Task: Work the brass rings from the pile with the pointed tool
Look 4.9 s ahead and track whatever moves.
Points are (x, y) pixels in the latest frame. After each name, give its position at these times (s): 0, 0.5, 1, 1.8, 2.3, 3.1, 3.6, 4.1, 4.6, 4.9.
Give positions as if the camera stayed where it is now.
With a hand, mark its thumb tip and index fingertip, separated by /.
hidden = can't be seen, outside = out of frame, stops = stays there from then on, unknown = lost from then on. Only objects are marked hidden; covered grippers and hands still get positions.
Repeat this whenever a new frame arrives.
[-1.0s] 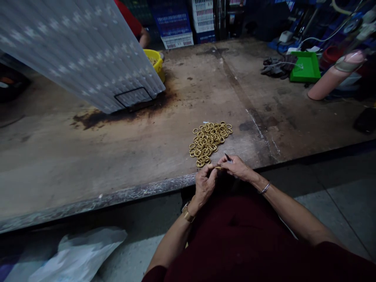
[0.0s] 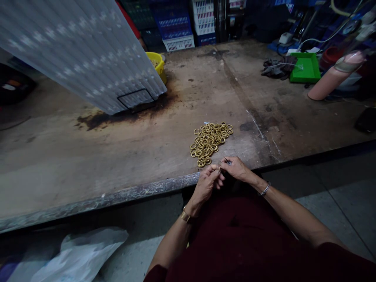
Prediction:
small dark pointed tool: (227, 162) (229, 163) (221, 171) (211, 164) (209, 160) (224, 154) (231, 151) (227, 161) (225, 163) (225, 163)
brass ring: (218, 168) (219, 168) (217, 169) (173, 176) (184, 184) (205, 182) hidden hidden hidden hidden
left hand: (222, 169)/(220, 171) (219, 170)/(218, 172) (219, 170)/(217, 173) (170, 174)/(172, 175) (185, 170)/(185, 175) (210, 168)/(207, 173) (213, 167)/(210, 171) (215, 162)/(215, 163) (214, 163)/(213, 165) (215, 163)/(214, 166)
right hand: (220, 164)/(222, 169) (222, 164)/(224, 168) (224, 174)/(219, 174) (210, 166)/(208, 164) (212, 163)/(209, 157) (222, 157)/(224, 152) (230, 152)/(227, 151) (220, 161)/(219, 165) stops

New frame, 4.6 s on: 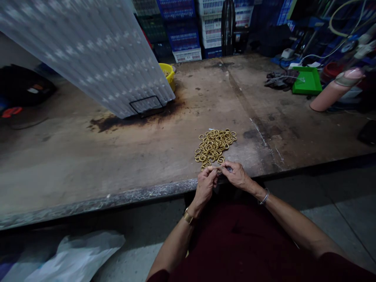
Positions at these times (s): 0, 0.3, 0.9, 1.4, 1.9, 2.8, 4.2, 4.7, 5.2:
small dark pointed tool: (229, 168) (229, 169) (228, 169) (226, 169) (227, 171) (228, 169) (220, 172) (221, 172) (228, 160)
right hand: (222, 168)/(222, 173) (222, 168)/(223, 173) (221, 169)/(220, 169) (219, 169)/(217, 168) (220, 170)/(217, 170) (220, 169)/(222, 172) (223, 174)/(219, 172) (222, 173)/(219, 172) (228, 162)/(225, 160)

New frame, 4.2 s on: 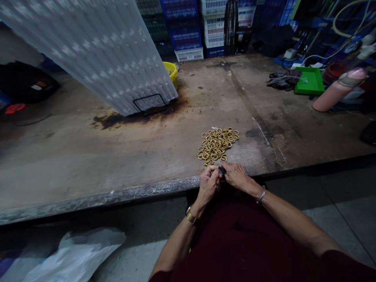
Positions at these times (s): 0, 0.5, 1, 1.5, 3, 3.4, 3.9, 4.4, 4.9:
small dark pointed tool: (223, 170) (223, 170) (231, 158) (226, 155) (231, 164) (230, 163) (230, 165) (228, 167) (224, 166)
brass ring: (219, 167) (219, 167) (220, 169) (213, 174) hidden hidden hidden hidden hidden
brass ring: (224, 157) (224, 157) (224, 157) (223, 158) (221, 166) (220, 167) (221, 168) (221, 168) (221, 171)
left hand: (221, 168)/(219, 172) (221, 168)/(219, 172) (220, 171)/(219, 174) (213, 168)/(214, 171) (220, 163)/(218, 164) (221, 165)/(219, 168) (223, 168)/(222, 171) (221, 168)/(220, 172) (220, 170)/(220, 176)
right hand: (226, 172)/(222, 170) (225, 171)/(222, 170) (230, 161)/(228, 158) (225, 157)/(224, 153) (225, 163)/(225, 165) (223, 163)/(225, 165) (223, 164)/(225, 168) (225, 167)/(225, 169) (226, 171)/(222, 169)

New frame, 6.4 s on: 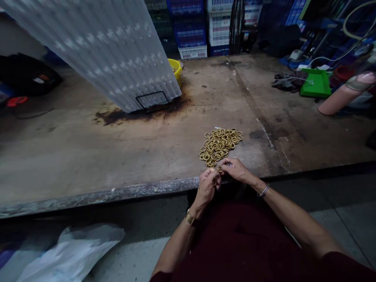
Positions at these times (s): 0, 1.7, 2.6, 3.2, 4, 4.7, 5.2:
small dark pointed tool: (228, 164) (228, 167) (228, 166) (224, 172) stops
right hand: (221, 166)/(220, 169) (222, 168)/(224, 172) (223, 166)/(226, 171) (226, 175)/(223, 172) stops

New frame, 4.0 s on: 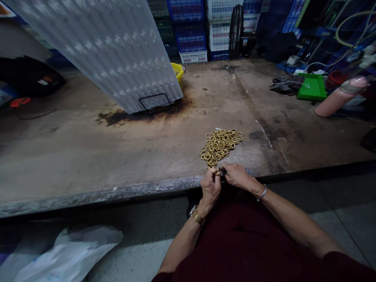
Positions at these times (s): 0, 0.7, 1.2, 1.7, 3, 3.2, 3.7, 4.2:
small dark pointed tool: (223, 171) (224, 171) (224, 172) (234, 162) (235, 163) (238, 159) (236, 128) (232, 141)
left hand: (217, 173)/(218, 172) (217, 173)/(219, 172) (217, 173)/(218, 172) (212, 176)/(211, 179) (233, 185)/(234, 187) (237, 197)/(238, 196) (211, 161)/(203, 152) (217, 159)/(209, 149)
right hand: (227, 173)/(223, 170) (227, 174)/(223, 171) (228, 173)/(224, 173) (236, 166)/(233, 162) (235, 164)/(233, 163) (237, 159)/(234, 158) (234, 128)/(232, 126) (229, 140)/(227, 141)

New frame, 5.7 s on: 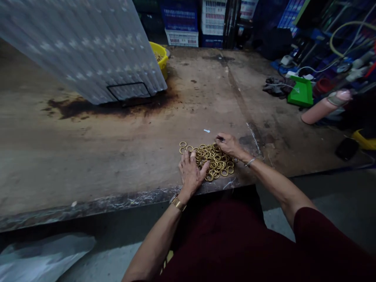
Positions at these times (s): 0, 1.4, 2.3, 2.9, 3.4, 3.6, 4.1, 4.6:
small dark pointed tool: (220, 139) (227, 179) (229, 184) (226, 186) (235, 170) (232, 166) (239, 169) (233, 176)
brass ring: hidden (217, 179) (223, 185) (224, 184) (231, 196) (224, 193) hidden hidden
brass ring: hidden hidden (233, 172) (233, 172) (233, 172) (232, 171) (232, 169) (224, 178)
left hand: (207, 162)/(195, 151) (218, 182)/(216, 178) (225, 187)/(221, 188) (229, 188)/(223, 189) (232, 197)/(229, 202) (228, 193)/(222, 193) (227, 183)/(221, 181) (224, 184)/(222, 183)
right hand: (216, 140)/(214, 142) (220, 179)/(218, 180) (226, 184)/(223, 186) (228, 189)/(224, 190) (235, 173)/(231, 168) (231, 169)/(230, 164) (232, 168)/(231, 169) (224, 177)/(223, 177)

